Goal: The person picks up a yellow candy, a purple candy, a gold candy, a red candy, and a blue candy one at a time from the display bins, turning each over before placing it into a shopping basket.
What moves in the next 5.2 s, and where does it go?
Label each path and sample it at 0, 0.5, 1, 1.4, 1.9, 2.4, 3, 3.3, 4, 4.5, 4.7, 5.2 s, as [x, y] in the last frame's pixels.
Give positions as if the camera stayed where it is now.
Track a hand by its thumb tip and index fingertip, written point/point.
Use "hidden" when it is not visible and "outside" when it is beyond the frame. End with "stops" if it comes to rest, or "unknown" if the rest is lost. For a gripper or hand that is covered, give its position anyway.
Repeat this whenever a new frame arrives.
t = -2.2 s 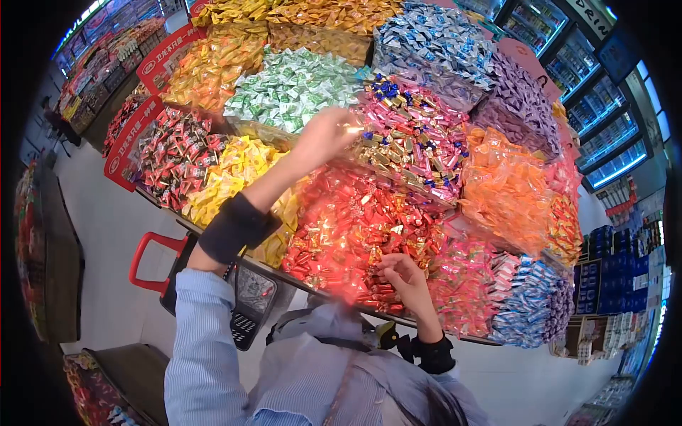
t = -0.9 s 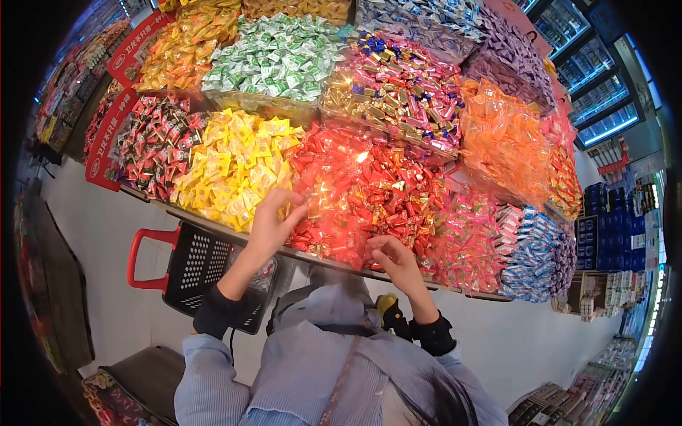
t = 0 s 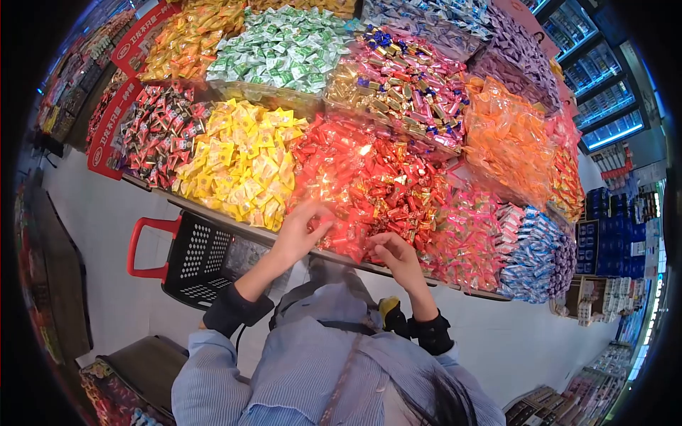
red-wrapped candy: hidden hidden hidden [264, 263] [264, 263] [264, 263] [264, 263] [264, 263] [243, 268] [224, 272] [196, 279] [167, 335]
left hand: [330, 224]/[327, 216] [313, 263]/[309, 255] [283, 329]/[276, 324] [233, 356]/[227, 352] [205, 347]/[204, 345] [218, 331]/[218, 330] [229, 312]/[229, 310] [232, 304]/[231, 302] [243, 301]/[239, 297] [225, 305]/[221, 301] [204, 311]/[199, 307] [174, 344]/[163, 335]
right hand: [378, 247]/[373, 239] [400, 275]/[394, 268] [353, 314]/[346, 309] [283, 324]/[280, 321] [245, 315]/[247, 314] [264, 299]/[265, 299] [252, 270]/[253, 270] [256, 261]/[255, 260] [258, 264]/[258, 261] [224, 270]/[224, 269] [198, 276]/[198, 276] [175, 337]/[168, 326]

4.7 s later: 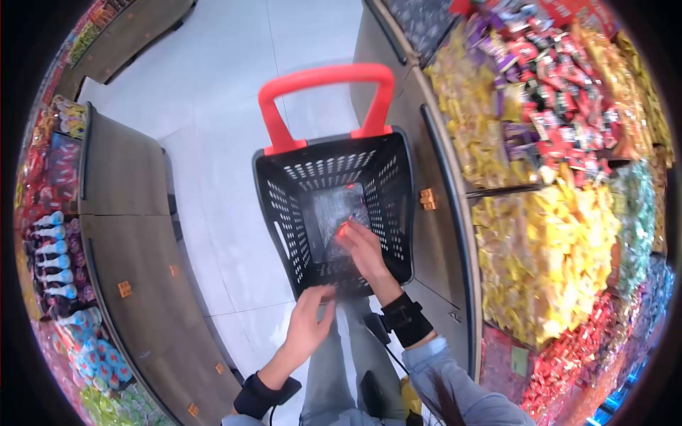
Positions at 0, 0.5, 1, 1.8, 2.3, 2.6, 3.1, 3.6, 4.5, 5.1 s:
red-wrapped candy: [342, 229] outside hidden outside outside outside [591, 374] hidden hidden hidden
left hand: [332, 305]/[331, 292] outside unknown
right hand: [349, 230]/[345, 226] outside unknown

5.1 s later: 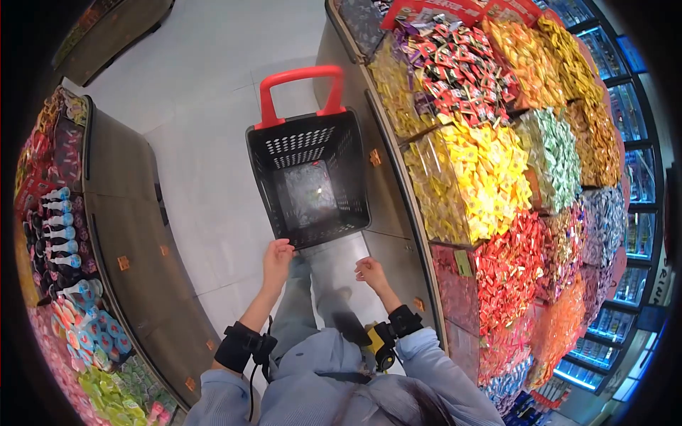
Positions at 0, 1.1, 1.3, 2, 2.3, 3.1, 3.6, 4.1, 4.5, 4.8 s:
blue and gold wrapped candy: hidden [317, 184] [317, 184] [319, 187] [318, 186] [311, 178] [391, 257] [505, 336] [522, 365] [521, 379]
left hand: [288, 248]/[288, 241] [293, 227]/[294, 224] [298, 219]/[298, 217] [299, 213]/[299, 209] [297, 215]/[297, 210] [305, 210]/[301, 202] [372, 266]/[371, 244] [486, 336]/[496, 326] [507, 364]/[519, 356] [508, 377]/[518, 371]
right hand: [358, 265]/[357, 264] [329, 210]/[329, 210] [329, 205]/[329, 202] [320, 193]/[320, 188] [318, 190]/[318, 185] [314, 182]/[317, 168] [401, 271]/[412, 244] [491, 337]/[508, 327] [508, 363]/[521, 357] [511, 378]/[521, 371]

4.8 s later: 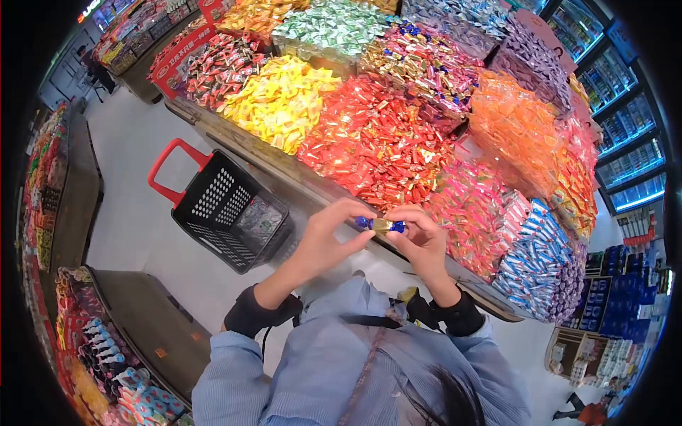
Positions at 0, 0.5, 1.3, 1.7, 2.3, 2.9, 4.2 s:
blue and gold wrapped candy: [382, 225] [416, 240] [418, 247] [416, 190] [460, 51] hidden hidden
left hand: [369, 235]/[371, 217] [401, 249]/[405, 232] [413, 257]/[417, 240] [410, 197]/[413, 186] [457, 56]/[456, 49] [464, 60]/[462, 51] [254, 247]/[251, 240]
right hand: [390, 236]/[391, 216] [421, 249]/[424, 232] [424, 253]/[424, 239] [451, 207]/[448, 198] [451, 175]/[453, 165] [451, 177]/[454, 168] [354, 238]/[350, 231]

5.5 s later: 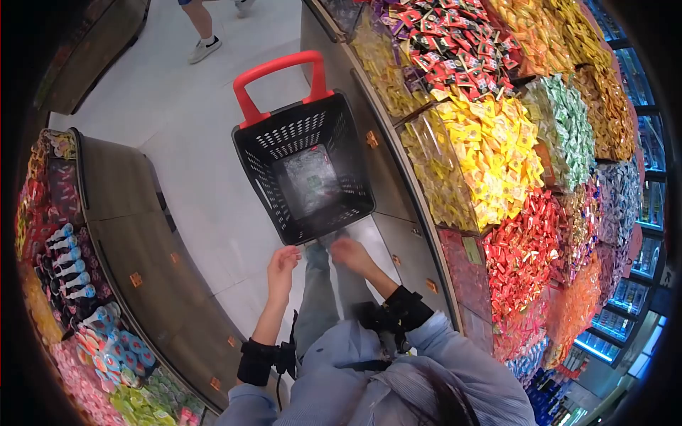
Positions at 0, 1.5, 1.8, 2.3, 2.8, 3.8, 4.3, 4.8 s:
red-wrapped candy: hidden [328, 191] [327, 193] [318, 188] [316, 191] [510, 377] [522, 376] [516, 371]
left hand: [292, 254]/[294, 248] [303, 212]/[303, 209] [302, 213]/[302, 209] [304, 213]/[304, 209] [308, 217]/[298, 200] [496, 377]/[509, 371] [510, 376]/[520, 370] [509, 371]/[518, 366]
right hand: [334, 249]/[332, 246] [331, 187]/[330, 187] [329, 190]/[328, 191] [321, 185]/[325, 183] [321, 193]/[324, 177] [503, 375]/[520, 373] [517, 378]/[527, 376] [514, 371]/[520, 367]

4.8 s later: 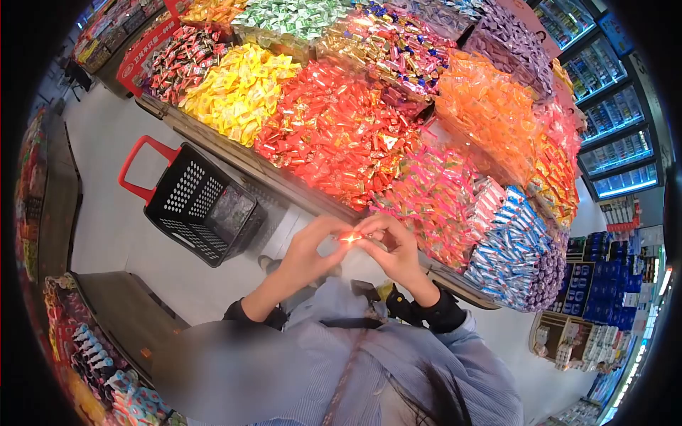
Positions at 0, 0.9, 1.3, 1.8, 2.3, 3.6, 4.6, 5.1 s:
red-wrapped candy: [350, 239] [377, 124] hidden hidden hidden hidden hidden hidden
pink-wrapped candy: [234, 192] [234, 192] [234, 192] [234, 192] [234, 192] [234, 192] [235, 201] [222, 217]
left hand: [346, 245]/[348, 230] [380, 129]/[378, 115] [284, 190]/[278, 175] [179, 250]/[176, 243] [164, 258]/[163, 255] [196, 240]/[195, 238] [208, 235]/[206, 231] [193, 228]/[191, 224]
right hand: [362, 243]/[363, 231] [408, 232]/[407, 220] [370, 229]/[367, 218] [244, 220]/[242, 213] [199, 225]/[201, 224] [231, 213]/[232, 214] [237, 205]/[235, 204] [222, 214]/[221, 212]

